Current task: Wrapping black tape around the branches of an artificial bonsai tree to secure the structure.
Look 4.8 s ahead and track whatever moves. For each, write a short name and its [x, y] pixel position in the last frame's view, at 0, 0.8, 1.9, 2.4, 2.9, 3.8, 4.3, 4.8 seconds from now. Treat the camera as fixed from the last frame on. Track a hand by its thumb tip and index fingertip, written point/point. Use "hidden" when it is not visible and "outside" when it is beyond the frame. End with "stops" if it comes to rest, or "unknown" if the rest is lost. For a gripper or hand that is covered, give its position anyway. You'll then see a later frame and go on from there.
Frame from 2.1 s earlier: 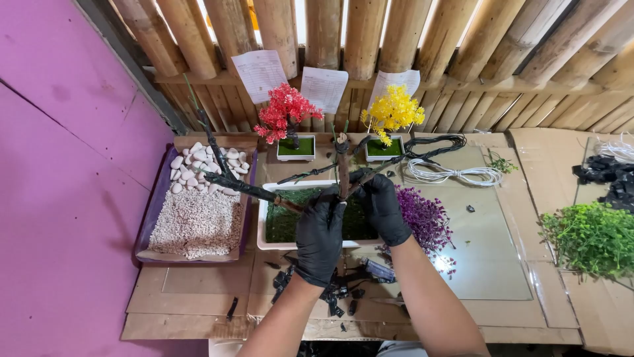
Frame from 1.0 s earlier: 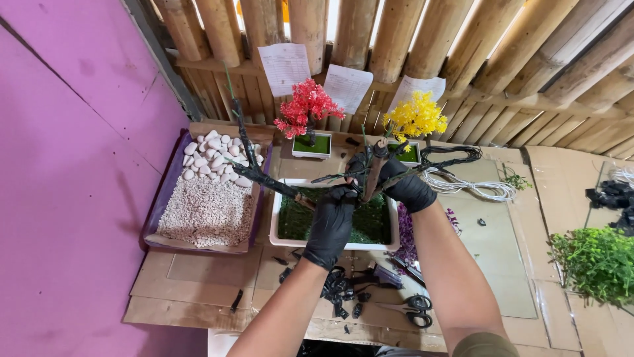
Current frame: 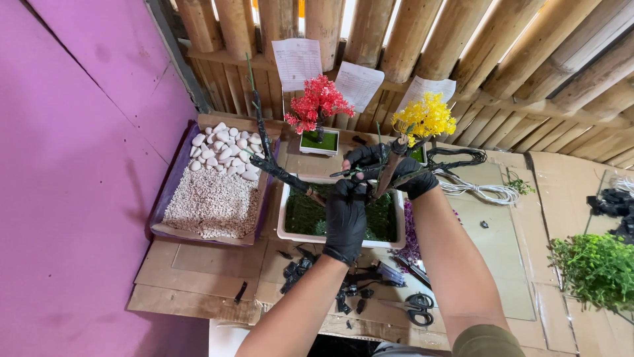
black tape strip: [355, 177] [354, 189] [347, 187] [356, 208] [362, 212] [369, 208] [384, 212] [382, 223]
left hand: [364, 176]/[361, 167] [349, 191]/[348, 183] [362, 198]/[357, 191] [359, 210]/[357, 201] [360, 218]/[361, 213] [359, 205]/[367, 190] [366, 209]/[369, 189] [359, 212]/[368, 201]
right hand: [377, 170]/[372, 151] [397, 199]/[397, 182] [377, 251]/[375, 240] [370, 241]/[369, 226] [361, 212]/[368, 201] [377, 209]/[381, 208] [435, 212]/[399, 200] [389, 241]/[393, 242]

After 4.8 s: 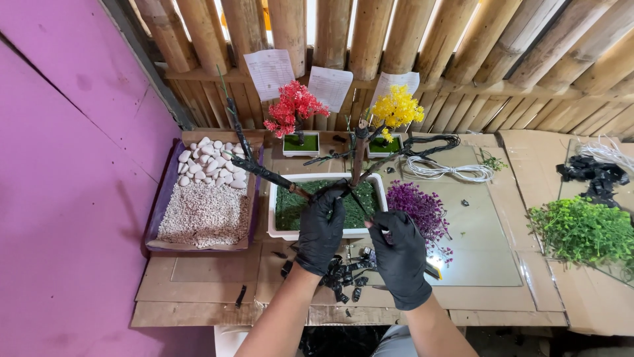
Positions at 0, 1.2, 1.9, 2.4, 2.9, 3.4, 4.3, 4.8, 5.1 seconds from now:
black tape strip: [361, 207] [354, 204] [357, 205] [356, 205] [365, 200] [366, 188] [363, 179] [357, 171] [357, 168]
left hand: [339, 201]/[346, 189] [354, 191]/[349, 186] [345, 191]/[345, 183] [345, 189]/[347, 183] [347, 194]/[349, 183] [353, 184]/[354, 179] [341, 187]/[339, 179] [353, 181]/[349, 173] [349, 175]/[339, 168]
right hand: [369, 223]/[373, 223] [346, 211]/[351, 197] [359, 214]/[362, 205] [359, 217]/[359, 219] [383, 213]/[380, 211] [382, 188]/[382, 188] [368, 168]/[365, 163] [369, 163]/[365, 162] [360, 165]/[362, 161]

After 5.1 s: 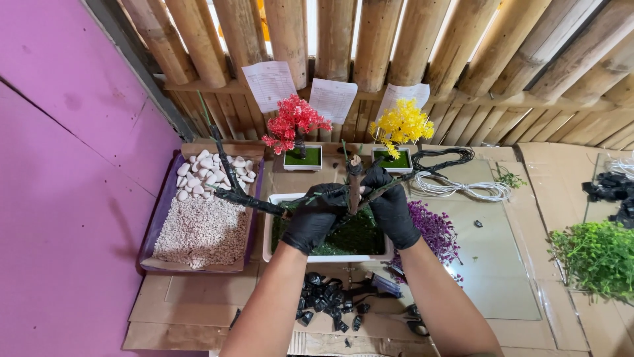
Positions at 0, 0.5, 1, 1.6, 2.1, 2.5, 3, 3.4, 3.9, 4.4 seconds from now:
black tape strip: [359, 191] [358, 189] [346, 195] [342, 201] [340, 214] [339, 226] [345, 232] [346, 227] [353, 217] [360, 217]
left hand: [350, 198]/[340, 190] [350, 198]/[345, 188] [354, 205]/[353, 192] [340, 202]/[329, 197] [333, 217]/[331, 211] [332, 232]/[332, 225] [336, 249]/[336, 232] [332, 248]/[333, 235] [350, 214]/[347, 205] [341, 214]/[346, 205]
right hand: [362, 189]/[363, 184] [359, 178]/[364, 168] [369, 191]/[368, 185] [375, 212]/[371, 208] [367, 235]/[365, 230] [349, 243]/[353, 232] [347, 227]/[352, 220] [350, 220]/[355, 221] [358, 212]/[363, 214] [365, 215]/[371, 212]

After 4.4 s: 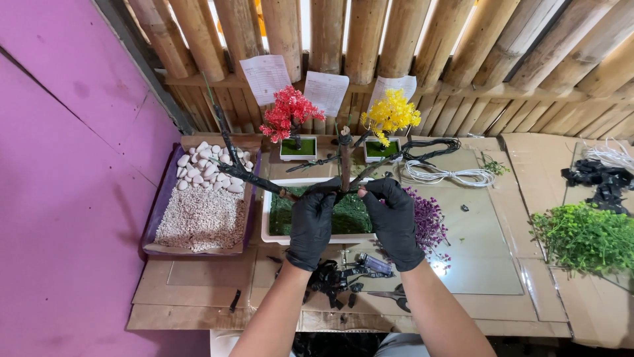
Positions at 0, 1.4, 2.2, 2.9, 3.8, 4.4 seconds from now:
black tape strip: [352, 192] [352, 184] [343, 185] [335, 186] [336, 200] [334, 205]
left hand: [334, 190]/[338, 182] [347, 191]/[342, 181] [336, 185]/[339, 178] [331, 188]/[335, 185] [333, 199]/[333, 196] [325, 200]/[331, 193]
right hand: [356, 191]/[361, 187] [354, 163]/[351, 151] [355, 172]/[339, 167] [357, 154]/[352, 147] [335, 214]/[341, 197] [330, 206]/[336, 195]

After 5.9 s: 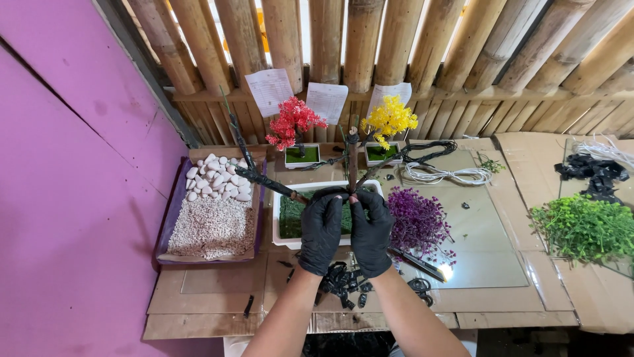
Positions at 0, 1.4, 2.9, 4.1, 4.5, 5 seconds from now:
purple lighter: [381, 260] [381, 260] [381, 260] [379, 219] [375, 203] [375, 203]
left hand: [340, 195]/[348, 191] [349, 185]/[350, 176] stops
right hand: [349, 193]/[352, 191] [343, 197]/[347, 195] [415, 280]/[393, 256] [370, 218]/[376, 235] [361, 206]/[372, 200] [364, 206]/[369, 207]

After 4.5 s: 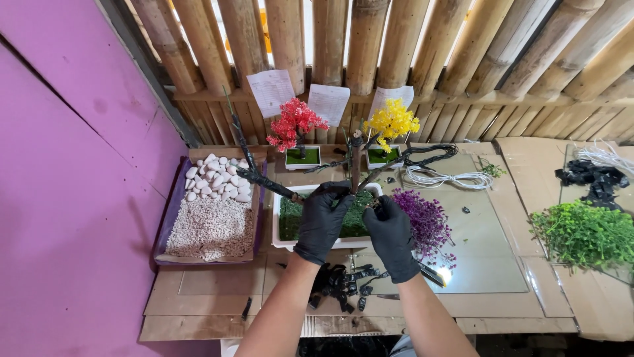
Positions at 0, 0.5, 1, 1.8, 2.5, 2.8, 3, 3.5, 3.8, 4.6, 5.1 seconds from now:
purple lighter: [376, 207] [376, 207] [371, 207] [371, 198] [383, 209] [386, 221] [392, 221] [377, 222] [371, 226] [402, 264] [380, 260]
left hand: [352, 191]/[353, 183] [353, 192]/[353, 183] [351, 191]/[351, 179] [350, 192]/[352, 182] [354, 191]/[353, 188] [361, 194]/[354, 192] [349, 222]/[333, 193] [278, 286]/[281, 280] [281, 290]/[286, 283] [282, 290]/[284, 276] [283, 291]/[281, 271]
right hand: [363, 210]/[374, 204] [366, 210]/[370, 211] [359, 212]/[371, 207] [353, 194]/[363, 200] [385, 197]/[381, 203] [397, 211]/[383, 214] [381, 224]/[378, 218] [360, 225]/[366, 197] [358, 231]/[368, 201] [390, 267]/[394, 253] [381, 262]/[373, 247]

